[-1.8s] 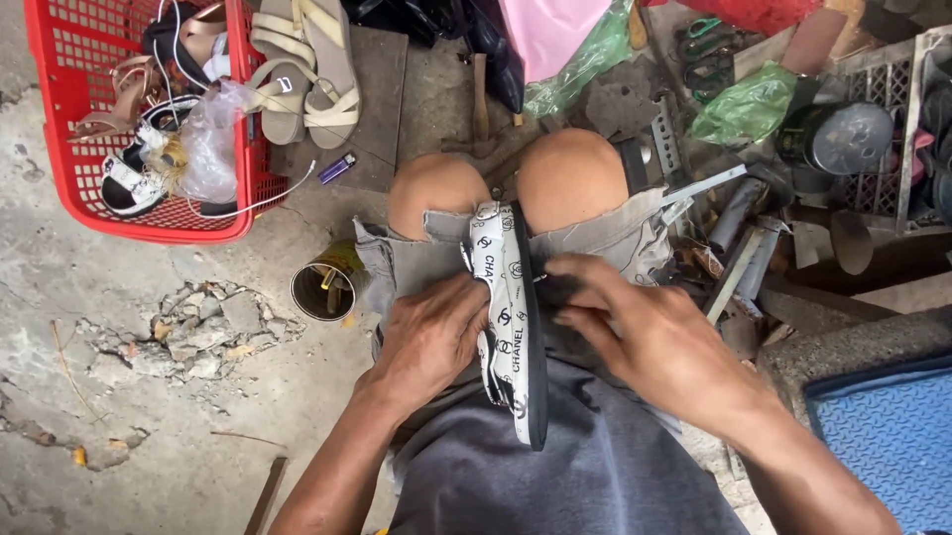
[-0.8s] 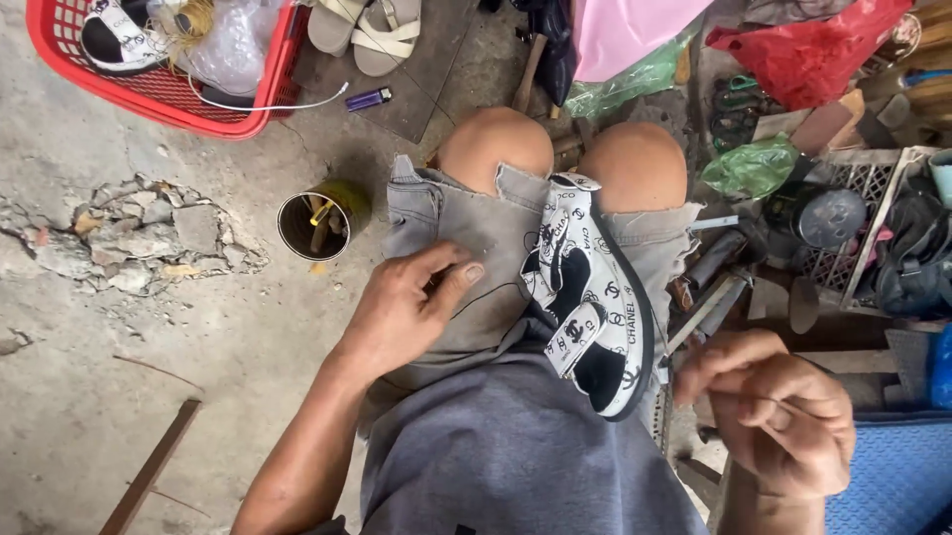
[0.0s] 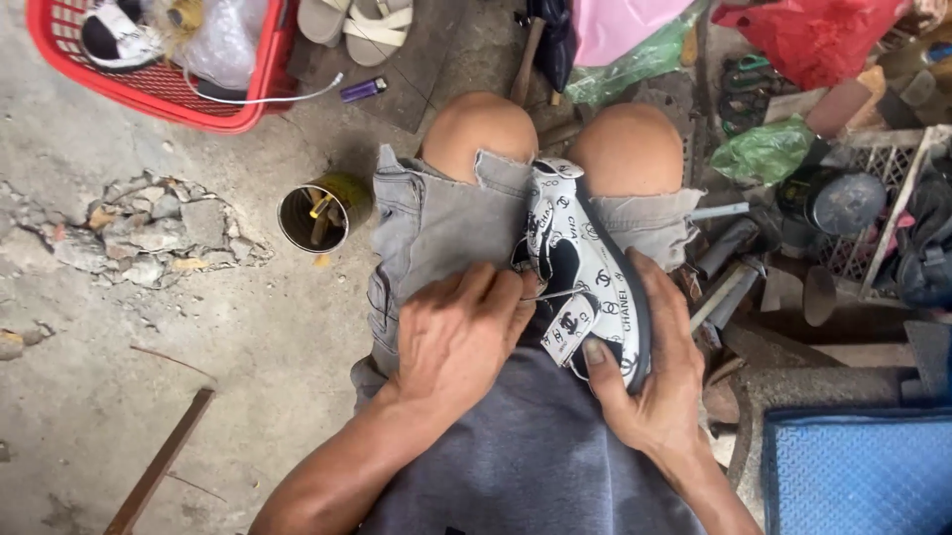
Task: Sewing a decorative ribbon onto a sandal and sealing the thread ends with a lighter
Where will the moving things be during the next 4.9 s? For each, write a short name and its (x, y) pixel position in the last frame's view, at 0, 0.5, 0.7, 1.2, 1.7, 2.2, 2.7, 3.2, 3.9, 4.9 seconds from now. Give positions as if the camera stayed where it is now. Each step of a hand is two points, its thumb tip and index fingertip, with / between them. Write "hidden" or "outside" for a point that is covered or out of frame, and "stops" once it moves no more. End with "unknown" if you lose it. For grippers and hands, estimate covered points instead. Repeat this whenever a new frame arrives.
white and black Chanel sandal: (589, 282) (618, 269) (616, 268) (595, 291) (595, 291) (595, 291) (595, 291) (606, 273) (605, 260) (610, 237)
sewing needle: (550, 296) (585, 263) (515, 320) (530, 332) (542, 341) (563, 343) (582, 323) (613, 316) (677, 324) (633, 239)
black thread: (390, 305) (386, 313) (387, 306) (346, 272) (432, 283) (437, 286) (438, 292) (421, 298) (424, 310) (441, 259)
left hand: (533, 277)/(506, 307) (561, 259)/(568, 258) (514, 353)/(523, 347) (137, 254)/(114, 255) (527, 328)/(554, 307) (550, 326)/(592, 308) (566, 324)/(603, 298) (609, 321)/(636, 269) (647, 320)/(663, 260) (583, 310)/(614, 252)
right hand: (593, 344)/(641, 262) (672, 330)/(675, 252) (674, 326)/(680, 253) (723, 282)/(723, 253) (691, 301)/(698, 335) (703, 272)/(713, 250) (697, 300)/(690, 340) (673, 365)/(657, 312) (720, 312)/(683, 315) (715, 248)/(705, 210)

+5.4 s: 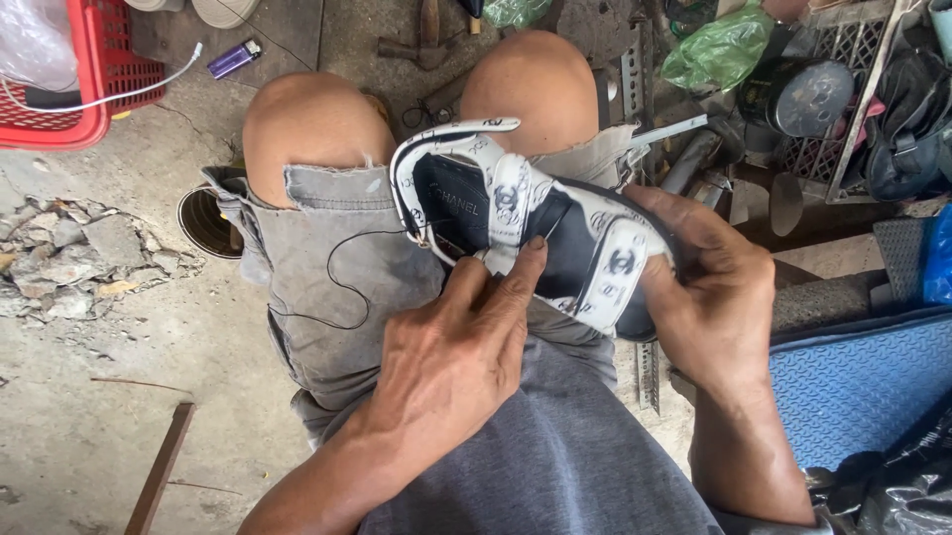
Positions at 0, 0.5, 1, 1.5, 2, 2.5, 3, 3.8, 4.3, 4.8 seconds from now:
white and black Chanel sandal: (535, 227) (488, 262) (466, 238) (477, 244) (469, 238) (479, 248) (479, 248) (506, 234) (523, 225) (503, 231)
sewing needle: (555, 226) (540, 226) (525, 226) (509, 226) (506, 233) (345, 295) (399, 267) hidden hidden hidden
black thread: (339, 279) (476, 260) (614, 241) (530, 245) (451, 248) (377, 251) (379, 228) (365, 255) hidden hidden
left hand: (516, 309)/(535, 243) (442, 290)/(500, 271) (434, 266)/(431, 249) (461, 284)/(453, 268) (469, 291)/(430, 273) (345, 321)/(293, 342) (382, 301)/(390, 300) (470, 291)/(467, 259) (473, 360)/(469, 360) unknown
right hand: (630, 247)/(631, 196) (508, 376)/(570, 275) (524, 393)/(554, 252) (570, 275)/(567, 256) (549, 284)/(557, 209) (569, 283)/(547, 270) (525, 389)/(571, 266) (552, 310)/(562, 285) (597, 289)/(607, 320) (570, 324)/(582, 334)

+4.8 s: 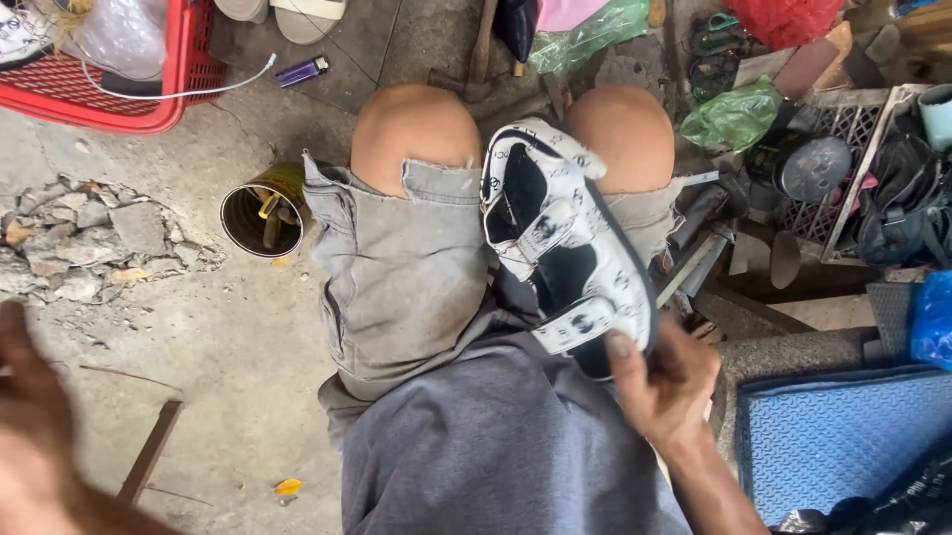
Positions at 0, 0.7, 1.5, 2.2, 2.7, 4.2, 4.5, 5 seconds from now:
white and black Chanel sandal: (567, 248) (554, 249) (616, 251) (588, 223) (591, 219) (574, 158) (613, 192) (623, 181)
purple lighter: (302, 71) (302, 71) (302, 71) (302, 71) (322, 73) (568, 290) (517, 326) (607, 272)
black thread: hidden (411, 288) (414, 284) (416, 280) (416, 280) hidden (550, 236) hidden
right hand: (620, 340)/(624, 353) (839, 347)/(826, 339) (671, 323)/(691, 284) (809, 281)/(855, 249) (679, 218)/(738, 206) (653, 196)/(663, 191) (659, 259)/(662, 250) (665, 286)/(663, 282)

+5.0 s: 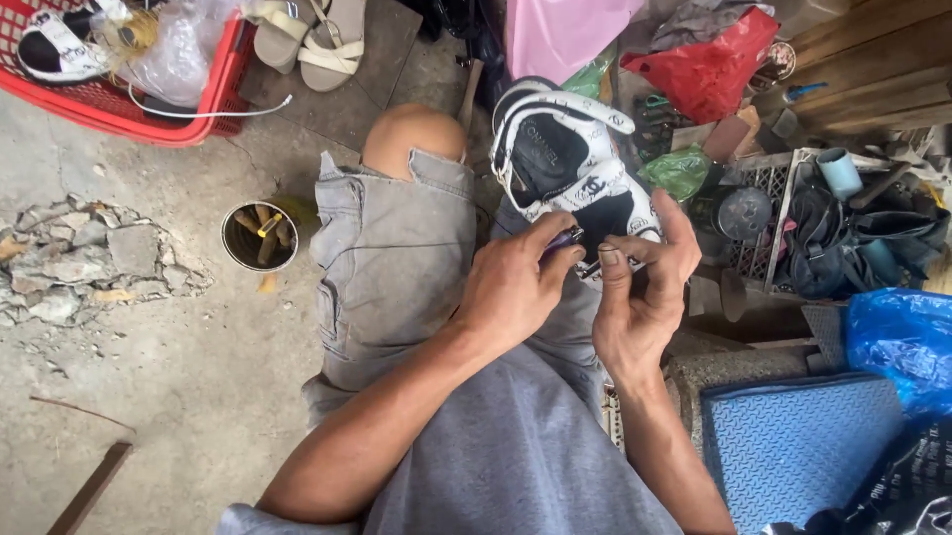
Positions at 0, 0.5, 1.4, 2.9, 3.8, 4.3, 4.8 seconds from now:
white and black Chanel sandal: (573, 175) (541, 195) (532, 185) (557, 181) (555, 194) stops
purple lighter: (562, 239) hidden hidden (577, 280) (505, 282) outside (277, 198)
sewing needle: hidden hidden hidden hidden (687, 207) outside hidden
left hand: (578, 252)/(577, 230) (556, 253)/(553, 284) (581, 222)/(589, 255) (555, 292)/(579, 214) (579, 294)/(583, 231) outside outside
right hand: (609, 250)/(607, 246) (567, 279)/(571, 276) (566, 279)/(573, 270) (646, 220)/(641, 228) (662, 250)/(645, 232) outside (633, 235)/(621, 181)

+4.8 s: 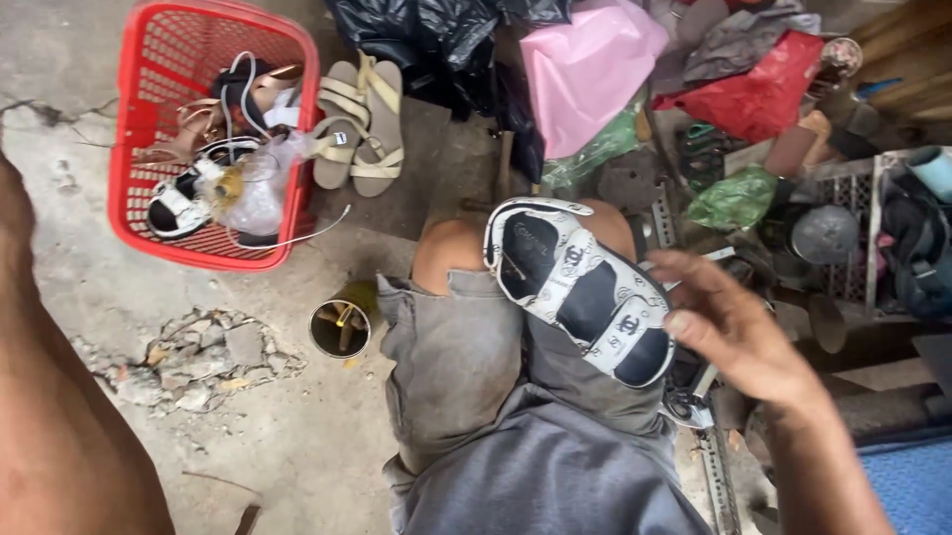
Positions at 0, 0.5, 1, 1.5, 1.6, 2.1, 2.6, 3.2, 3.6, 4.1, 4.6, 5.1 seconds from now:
white and black Chanel sandal: (580, 290) (577, 247) (585, 301) (630, 305) (637, 307) (636, 316) (640, 321) (633, 311) (634, 309) (627, 322) (621, 341) (609, 342)
purple lighter: (322, 421) (491, 414) (488, 474) (500, 352) (526, 372) (576, 405) (622, 300) (489, 423) (608, 439) (626, 342) (617, 358) (610, 370)
left hand: (134, 119)/(150, 145) (539, 381)/(528, 310) (540, 425)/(529, 360) (549, 342)/(543, 319) (575, 358)/(576, 337) (617, 388)/(615, 353) (660, 310)/(659, 304) (529, 402)/(535, 380) (652, 485)/(620, 404) (634, 356)/(642, 315) (593, 405)/(621, 392) (605, 378)/(594, 381)
right hand: (668, 323)/(652, 258) (624, 360)/(626, 279) (649, 415)/(633, 330) (711, 370)/(701, 307) (718, 369)/(702, 310) (682, 332)/(678, 278) (659, 318)/(669, 298) (667, 311)/(695, 265) (699, 312)/(720, 260) (677, 344)/(664, 297) (658, 388)/(670, 387) (647, 387)/(690, 352)

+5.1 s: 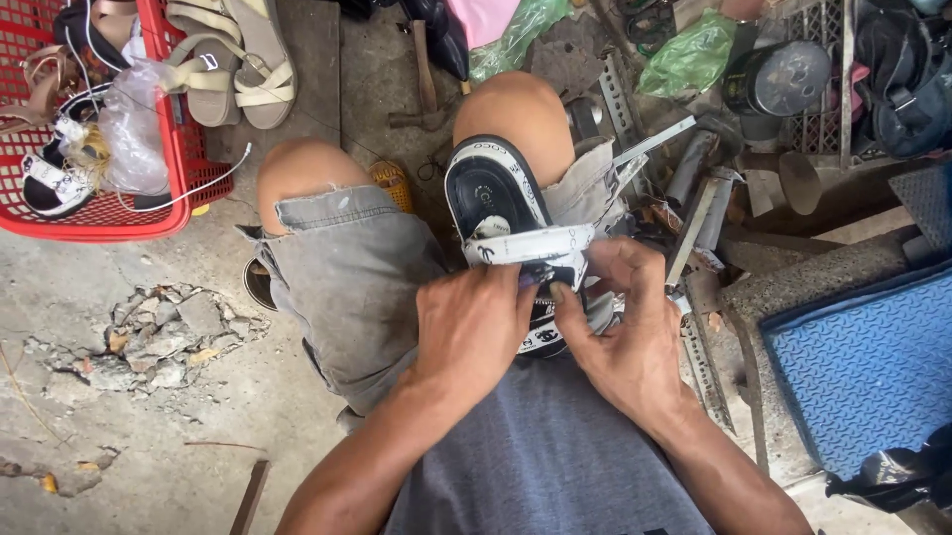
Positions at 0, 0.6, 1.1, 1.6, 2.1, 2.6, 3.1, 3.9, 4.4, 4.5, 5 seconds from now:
white and black Chanel sandal: (518, 245) (524, 245) (522, 243) (519, 242) (513, 237) (519, 233) (529, 245) (530, 238) (546, 257) (548, 258) (535, 255)
purple lighter: (530, 276) (509, 267) (501, 263) (497, 263) (507, 271) (523, 281) hidden hidden hidden (457, 323) (446, 202)
left hand: (526, 285)/(514, 291) (523, 272)/(526, 244) (514, 263)/(520, 246) (519, 263)/(527, 253) (528, 268)/(530, 261) (552, 288)/(538, 281) (533, 263)/(520, 318) (543, 259)/(519, 284) (533, 269)/(533, 313) (505, 295)/(496, 325) (490, 191)/(480, 183)
right hand: (559, 286)/(600, 238) (580, 264)/(608, 216) (565, 244)/(593, 174) (561, 275)/(554, 270) (551, 262)/(548, 250) (563, 269)/(561, 266) (575, 297)/(575, 301) (573, 289)/(574, 292) (603, 279)/(604, 276) (612, 279)/(613, 275) (714, 251)/(704, 253)

